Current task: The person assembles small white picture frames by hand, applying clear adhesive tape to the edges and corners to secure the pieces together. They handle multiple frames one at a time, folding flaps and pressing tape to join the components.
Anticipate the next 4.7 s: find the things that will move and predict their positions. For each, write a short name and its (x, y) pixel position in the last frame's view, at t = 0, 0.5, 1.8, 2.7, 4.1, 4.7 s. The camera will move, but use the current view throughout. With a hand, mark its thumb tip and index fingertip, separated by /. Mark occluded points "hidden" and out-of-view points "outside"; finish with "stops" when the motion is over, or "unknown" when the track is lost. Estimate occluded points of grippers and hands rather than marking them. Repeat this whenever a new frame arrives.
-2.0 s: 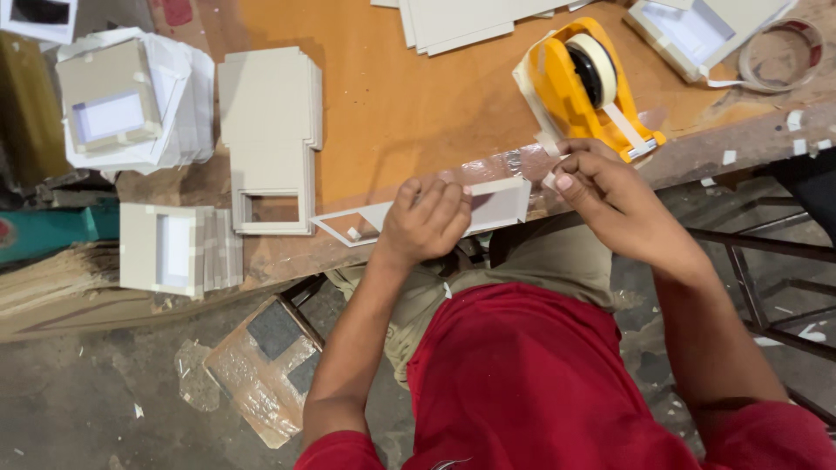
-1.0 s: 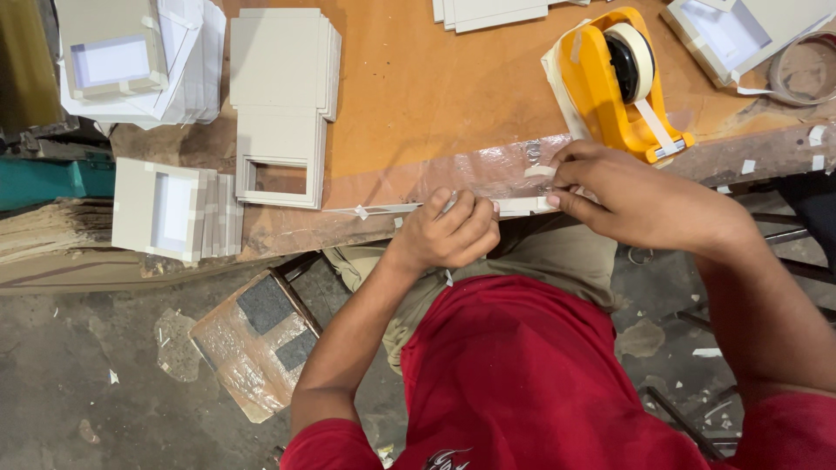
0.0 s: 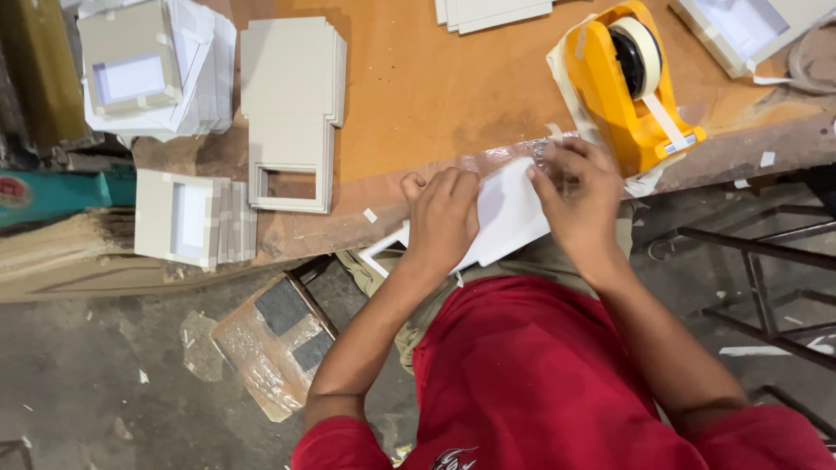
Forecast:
white and grey cardboard box blank with window: (477, 225) (485, 224) (479, 233) (463, 232) (451, 255) (448, 257)
short strip of cream tape: (554, 132) (516, 126) (471, 163) (465, 172) (455, 189) (453, 188)
left hand: (473, 192)/(475, 188) (470, 171)/(467, 161) (458, 181)/(450, 166) (453, 183)/(451, 169) (446, 202)/(449, 183) (444, 208)/(449, 185)
right hand: (531, 170)/(546, 148) (522, 155)/(519, 142) (481, 177)/(478, 166) (481, 185)/(478, 176) (468, 201)/(466, 198) (457, 192)/(468, 185)

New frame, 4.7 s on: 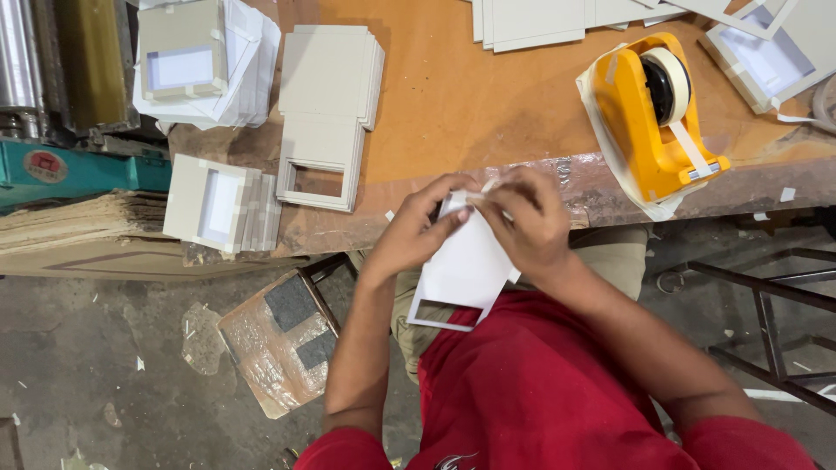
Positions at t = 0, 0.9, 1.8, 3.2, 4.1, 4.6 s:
white and grey cardboard box blank with window: (465, 261) (477, 229) (480, 230) (516, 232) (523, 234) (531, 224)
left hand: (464, 214)/(471, 192) (436, 221)/(448, 216) (437, 227)/(456, 219) (456, 167)/(450, 154) (460, 161)/(460, 150) (470, 157)/(470, 148)
right hand: (479, 198)/(491, 193) (547, 225)/(548, 180) (543, 228)/(554, 197) (488, 163)/(488, 153) (480, 163)/(479, 156) (492, 164)/(494, 164)

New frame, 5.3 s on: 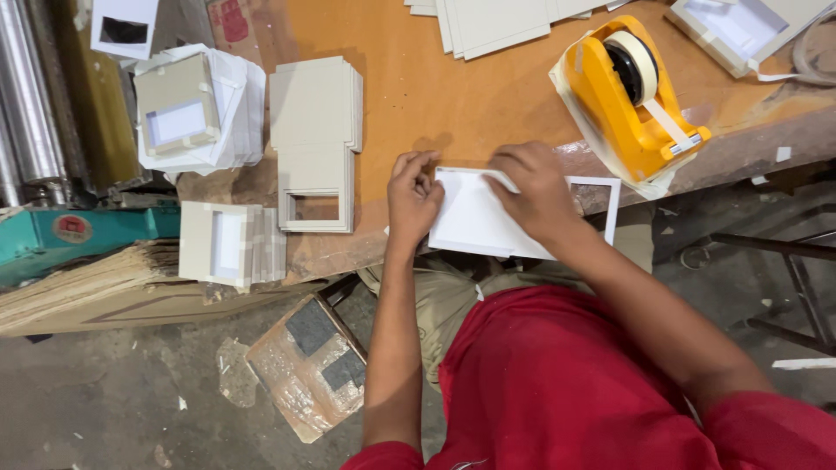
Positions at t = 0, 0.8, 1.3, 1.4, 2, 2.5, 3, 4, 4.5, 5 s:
white and grey cardboard box blank with window: (516, 215) (511, 212) (513, 211) (514, 212) (514, 211) (518, 209) (519, 207) (465, 184) (476, 217) (476, 221)
short strip of cream tape: hidden hidden hidden hidden (693, 164) (712, 192) (729, 217) (520, 143) (517, 145) (528, 149)
left hand: (436, 187)/(437, 152) (426, 187)/(427, 163) (428, 186)/(430, 163) (428, 186)/(429, 163) (428, 185)/(431, 164) (431, 186)/(433, 164) (476, 184)/(491, 153) (437, 200)/(433, 193) (437, 204)/(436, 189) (435, 206)/(432, 196)
right hand: (489, 179)/(495, 162) (691, 133)/(692, 131) (705, 166)/(744, 163) (707, 169)/(745, 173) (708, 173)/(748, 179) (724, 176)/(733, 178) (720, 233)/(744, 233) (506, 188)/(516, 175) (504, 181)/(506, 165) (517, 185)/(518, 171)

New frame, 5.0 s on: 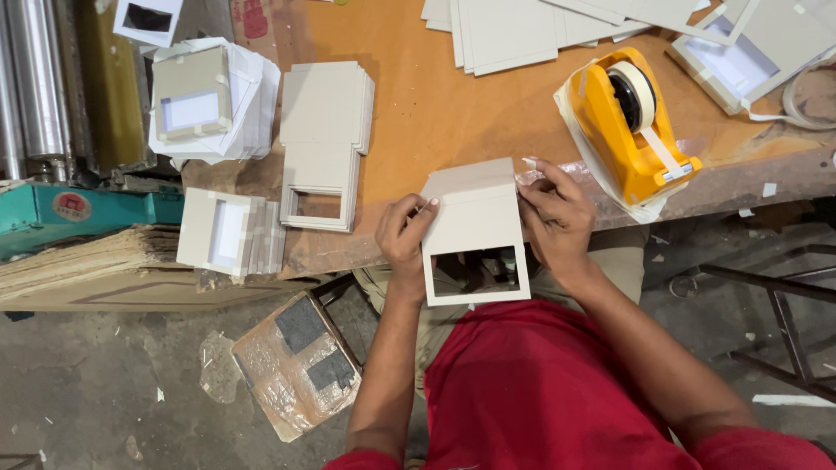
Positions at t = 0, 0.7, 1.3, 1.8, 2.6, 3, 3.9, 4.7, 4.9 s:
white and grey cardboard box blank with window: (475, 228) (482, 209) (478, 207) (475, 206) (455, 200) (462, 184) (471, 198) stops
short strip of cream tape: (530, 162) (533, 122) (515, 143) (511, 150) (498, 134) (494, 162) (494, 164) hidden hidden
left hand: (437, 211)/(434, 201) (443, 181)/(440, 171) (441, 178)/(436, 169) (437, 177)/(436, 167) (424, 176)/(419, 167) (434, 194)/(429, 183) (441, 186)/(442, 180) (442, 189)/(446, 181) (442, 189)/(448, 184)
right hand: (518, 196)/(520, 182) (534, 170)/(520, 153) (523, 143)/(525, 95) (516, 149)/(516, 94) (548, 90)/(556, 78) (496, 166)/(492, 156) (493, 164)/(496, 156) (498, 162)/(496, 151) (500, 160)/(496, 151)

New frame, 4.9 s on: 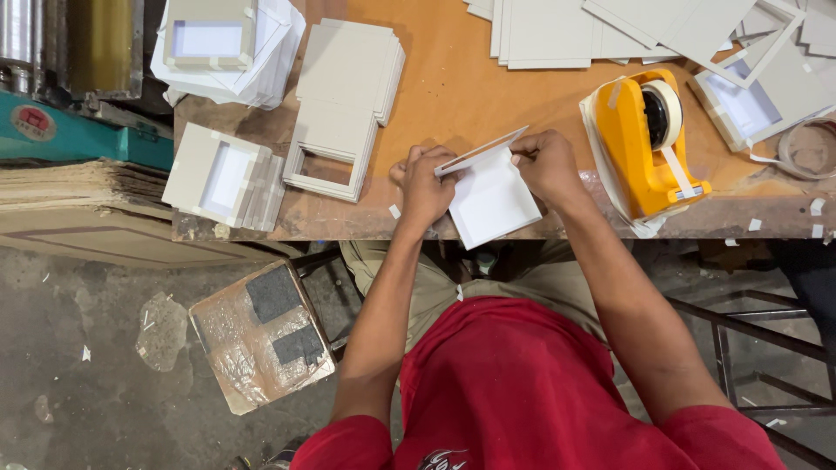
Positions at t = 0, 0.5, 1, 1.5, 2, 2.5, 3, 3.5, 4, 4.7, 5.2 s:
white and grey cardboard box blank with window: (487, 189) (487, 195) (487, 198) (489, 198) (489, 201) (499, 184) (496, 190) (518, 199) (503, 164) (508, 166) (509, 167)
short strip of cream tape: hidden hidden hidden (685, 189) (685, 228) (587, 225) (515, 204) (540, 243) (572, 226) (549, 221) (548, 222)
left hand: (457, 175)/(464, 170) (452, 179)/(463, 161) (457, 180)/(463, 165) (457, 179)/(463, 165) (458, 180)/(463, 169) (467, 169)/(457, 167) (482, 204)/(445, 154) (487, 189)/(463, 149) (486, 183)/(450, 132) (494, 187)/(461, 135) (494, 190)/(464, 139)
right hand: (514, 157)/(512, 148) (526, 169)/(538, 162) (683, 188)/(692, 181) (689, 198)/(692, 196) (700, 240)/(720, 237) (569, 260)/(580, 246) (500, 244)/(504, 230) (544, 252)/(539, 246) (575, 227)/(581, 192) (552, 221)/(560, 184) (549, 221)/(558, 188)

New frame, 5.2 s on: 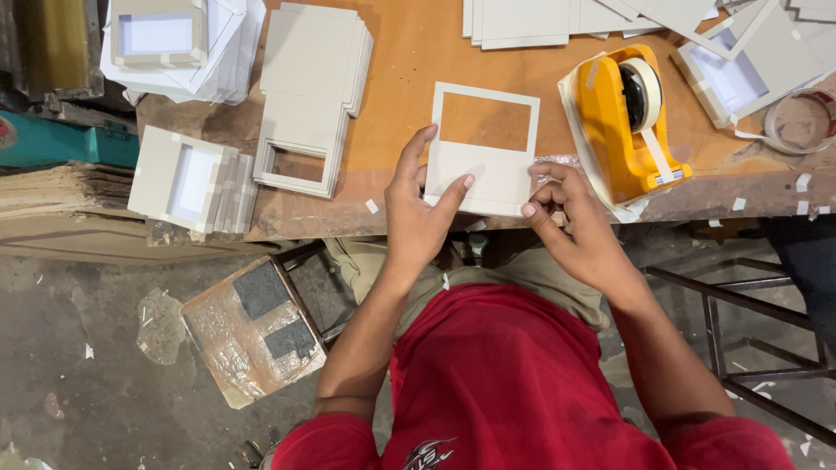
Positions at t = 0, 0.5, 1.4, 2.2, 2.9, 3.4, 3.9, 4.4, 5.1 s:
white and grey cardboard box blank with window: (482, 153) (480, 154) (492, 172) (483, 177) (484, 179) (487, 179) (486, 180) (488, 179) (495, 182)
left hand: (467, 178)/(432, 125) (468, 180)/(432, 132) (405, 175)/(415, 166) (427, 192)/(429, 183) (422, 194)/(428, 184) (428, 197)/(431, 186) (444, 236)/(444, 204) (438, 235)/(441, 202) (491, 230)/(487, 210)
right hand: (526, 209)/(535, 173) (522, 203)/(553, 167) (458, 224)/(457, 218) (442, 204)/(436, 187) (442, 205)/(433, 187) (444, 201)/(440, 188) (452, 208)/(438, 193) (452, 204)/(436, 189) (496, 238)/(565, 180)

